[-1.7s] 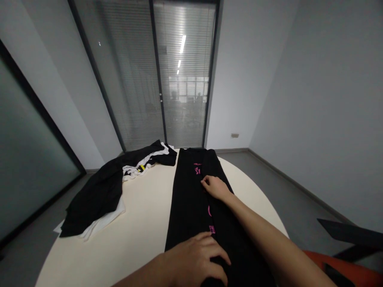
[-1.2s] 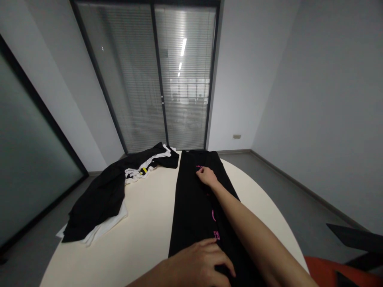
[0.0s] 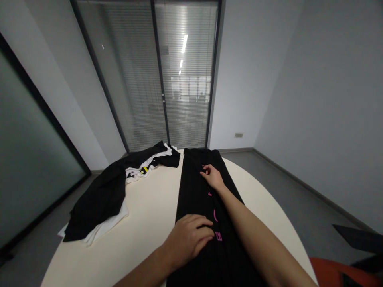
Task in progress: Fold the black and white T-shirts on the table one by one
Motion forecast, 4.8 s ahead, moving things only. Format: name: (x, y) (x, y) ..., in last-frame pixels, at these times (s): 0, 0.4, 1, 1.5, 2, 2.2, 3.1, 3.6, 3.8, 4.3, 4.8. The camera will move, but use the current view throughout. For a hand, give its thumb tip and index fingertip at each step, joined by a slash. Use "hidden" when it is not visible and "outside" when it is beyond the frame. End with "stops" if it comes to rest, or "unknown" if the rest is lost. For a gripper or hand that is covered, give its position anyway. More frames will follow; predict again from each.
black T-shirt with pink print: (208, 209) (207, 208) (207, 208) (209, 215) (210, 219) (210, 218) (210, 196) (207, 188) (208, 188) (206, 188) (204, 223)
left hand: (211, 238)/(216, 237) (215, 280)/(225, 242) (204, 253)/(209, 218) outside outside outside/(227, 282) (190, 204)/(192, 195) (186, 199)/(180, 182) (191, 219)/(195, 203) (186, 222)/(189, 219) (184, 227)/(185, 223)
right hand: (202, 172)/(203, 169) (200, 175)/(199, 169) (198, 178)/(197, 171) (211, 180)/(208, 176) (216, 194)/(216, 195) (214, 204)/(220, 214) (216, 196)/(215, 196) (214, 183)/(211, 176) (211, 200)/(211, 194) (207, 221)/(206, 222) (206, 260)/(204, 254)

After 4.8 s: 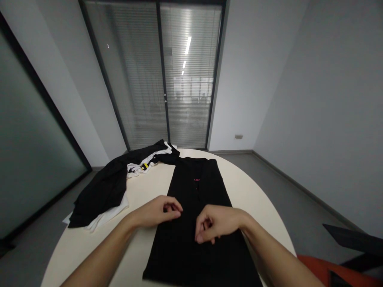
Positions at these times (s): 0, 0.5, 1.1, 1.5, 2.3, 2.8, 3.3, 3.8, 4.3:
black T-shirt with pink print: (199, 214) (198, 214) (198, 213) (198, 213) (198, 215) (198, 209) (198, 204) (196, 204) (190, 220)
left hand: (180, 216)/(182, 213) (175, 209)/(178, 199) (177, 210)/(181, 197) (175, 207)/(180, 197) (175, 206)/(180, 198) (173, 188)/(171, 175) (175, 179)/(171, 169) (169, 199)/(171, 186) (166, 179)/(167, 173)
right hand: (199, 243)/(197, 241) (205, 214)/(209, 208) (208, 217)/(212, 210) (210, 216)/(207, 207) (214, 208)/(204, 202) (210, 186)/(206, 179) (206, 191)/(204, 185) (200, 251)/(192, 242) unknown

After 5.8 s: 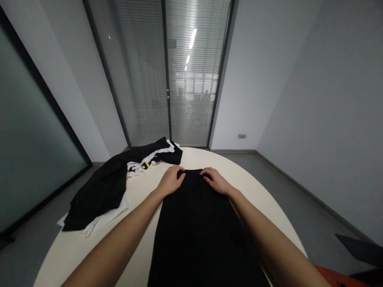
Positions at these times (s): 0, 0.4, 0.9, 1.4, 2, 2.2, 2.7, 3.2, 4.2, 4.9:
black T-shirt with pink print: (197, 223) (200, 229) (199, 226) (199, 227) (200, 227) (199, 221) (200, 219) (199, 219) (199, 218) (195, 202)
left hand: (183, 175)/(184, 172) (175, 203)/(169, 206) (173, 213)/(171, 204) (173, 207)/(174, 199) (169, 181)/(169, 174) (171, 170)/(169, 161) (171, 174)/(170, 164) (170, 180)/(165, 171) (160, 240)/(165, 198) (165, 189)/(168, 181)
right hand: (206, 178)/(201, 176) (213, 192)/(215, 194) (220, 211)/(226, 205) (222, 204)/(227, 203) (218, 179)/(218, 177) (218, 169)/(218, 165) (213, 170)/(213, 165) (216, 178)/(220, 166) (223, 204)/(219, 190) (219, 182)/(215, 180)

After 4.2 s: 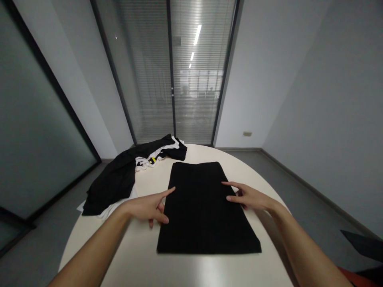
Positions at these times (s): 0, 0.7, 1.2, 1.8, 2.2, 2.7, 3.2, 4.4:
black T-shirt with pink print: (203, 207) (199, 194) (200, 194) (199, 195) (200, 195) (199, 193) (199, 217) (199, 222)
left hand: (168, 223)/(172, 189) (171, 182)/(174, 175) (161, 222)/(172, 193) (164, 224)/(171, 212) (179, 202)/(184, 189) (179, 227)/(190, 213) (176, 273)/(179, 264) (181, 195)/(183, 183)
right hand: (226, 195)/(223, 184) (223, 176)/(219, 174) (233, 221)/(222, 196) (242, 231)/(235, 218) (223, 207)/(223, 207) (217, 230)/(207, 220) (225, 280)/(215, 268) (203, 189)/(205, 179)

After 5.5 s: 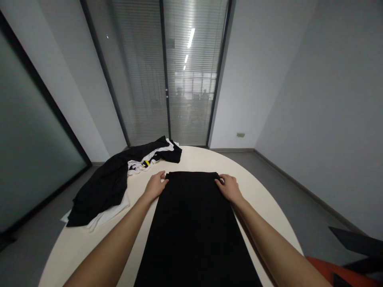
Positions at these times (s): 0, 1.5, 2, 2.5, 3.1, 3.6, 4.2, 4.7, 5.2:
black T-shirt with pink print: (194, 225) (196, 222) (196, 210) (198, 228) (197, 229) (197, 229) (198, 228) (197, 227) (192, 217)
left hand: (167, 179)/(167, 172) (172, 172)/(167, 166) (171, 171)/(170, 167) (154, 229)/(157, 218) (158, 220)/(159, 224) (180, 235)/(185, 199) (178, 210)/(179, 194) (167, 203)/(168, 198) (172, 218)/(177, 196)
right hand: (216, 179)/(217, 177) (222, 179)/(224, 176) (225, 176)/(224, 173) (248, 233)/(243, 218) (223, 213)/(233, 221) (200, 256)/(186, 200) (209, 207)/(207, 194) (217, 195)/(217, 196) (189, 173)/(184, 167)

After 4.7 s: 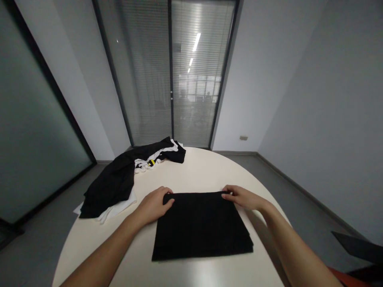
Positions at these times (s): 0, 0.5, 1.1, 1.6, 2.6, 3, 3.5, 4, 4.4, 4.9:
black T-shirt with pink print: (201, 224) (196, 214) (199, 214) (215, 195) (228, 182) (236, 179) (232, 179) (234, 178) (238, 176) (245, 178)
left hand: (173, 200)/(173, 196) (178, 213)/(182, 194) (183, 223)/(192, 202) (185, 216)/(193, 202) (184, 211)/(190, 205) stops
right hand: (220, 194)/(221, 196) (193, 173)/(188, 167) (210, 193)/(221, 211) (219, 178)/(223, 178) (206, 179)/(202, 174) (211, 170)/(211, 167) (239, 166)/(244, 167) (243, 175)/(249, 181) (253, 170)/(259, 170) (225, 173)/(223, 165)

